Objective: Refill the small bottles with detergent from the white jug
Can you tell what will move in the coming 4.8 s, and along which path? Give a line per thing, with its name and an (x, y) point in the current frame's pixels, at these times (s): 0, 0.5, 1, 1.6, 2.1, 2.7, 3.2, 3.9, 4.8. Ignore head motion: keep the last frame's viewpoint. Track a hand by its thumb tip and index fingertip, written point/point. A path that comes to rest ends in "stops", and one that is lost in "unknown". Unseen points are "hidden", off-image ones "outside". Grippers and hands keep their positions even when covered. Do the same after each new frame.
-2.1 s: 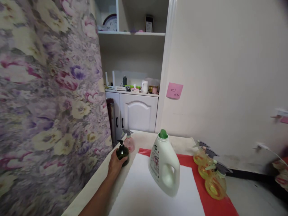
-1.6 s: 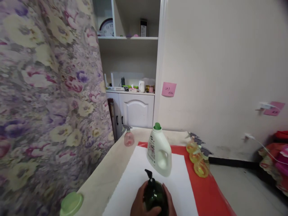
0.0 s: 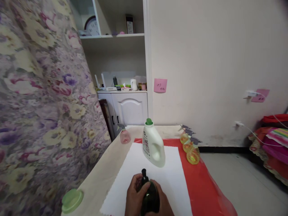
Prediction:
black pump head with tube: (144, 175) (145, 175) (145, 175) (144, 175) (143, 176) (143, 177) (144, 177) (137, 169) (122, 166)
left hand: (148, 181)/(145, 176) (148, 182)/(147, 176) (147, 182)/(146, 179) (147, 182)/(146, 179) (148, 183)/(146, 180) (148, 183)/(145, 175) (148, 183)/(147, 173) (141, 174)/(137, 167) (124, 167)/(123, 161)

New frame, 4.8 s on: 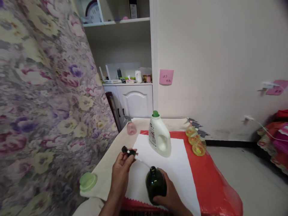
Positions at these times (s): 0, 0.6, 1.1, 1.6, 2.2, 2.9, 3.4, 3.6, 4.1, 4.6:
dark green round bottle: (156, 185) (152, 174) (149, 166) (148, 166) (149, 165) (149, 165) (145, 165) (145, 165) (146, 167) (147, 168)
black pump head with tube: (130, 154) (131, 147) (134, 152) (133, 152) (130, 153) stops
white detergent jug: (159, 135) (159, 135) (159, 135) (159, 135) (159, 135) (156, 137) (171, 154) (174, 162) stops
left hand: (133, 154)/(131, 149) (129, 150)/(132, 146) (130, 157)/(134, 150) (130, 156)/(133, 149) (146, 167)/(149, 153) (147, 163)/(150, 156) (144, 159)/(147, 152) (143, 159)/(147, 153) (145, 159)/(148, 155) (147, 160)/(149, 155)

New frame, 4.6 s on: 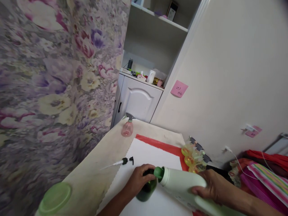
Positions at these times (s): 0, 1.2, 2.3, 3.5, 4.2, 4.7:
white detergent jug: (189, 191) hidden (196, 184) stops

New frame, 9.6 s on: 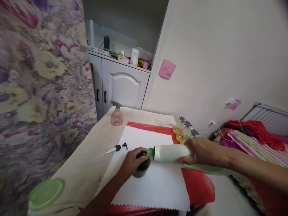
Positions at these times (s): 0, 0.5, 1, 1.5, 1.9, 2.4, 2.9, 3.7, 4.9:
dark green round bottle: (141, 165) (142, 165) (142, 165) (142, 165) (142, 165) (141, 166) (141, 161) (140, 163) (149, 166)
white detergent jug: (184, 156) (185, 156) (185, 156) (185, 156) (187, 162) (183, 154) (148, 127) stops
left hand: (147, 157)/(149, 153) (147, 157)/(149, 153) (148, 157)/(149, 153) (148, 157)/(149, 153) (147, 157)/(149, 153) (144, 153)/(148, 153) (143, 162)/(147, 154) (138, 152)/(141, 147) (116, 147)/(117, 143)
right hand: (181, 162)/(191, 157) (180, 161)/(190, 157) (180, 161)/(189, 157) (181, 161)/(190, 157) (181, 165)/(190, 162) (185, 140)/(195, 151) (164, 121)/(159, 133) (154, 162)/(156, 152) (147, 181)/(154, 156)

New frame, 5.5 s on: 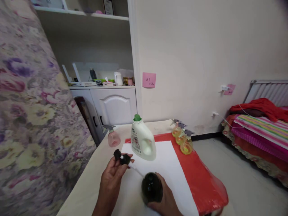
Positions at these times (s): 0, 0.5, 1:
black pump head with tube: (124, 159) (149, 166) (150, 174)
left hand: (126, 163)/(124, 155) (151, 171)/(149, 162) (154, 179)/(152, 173)

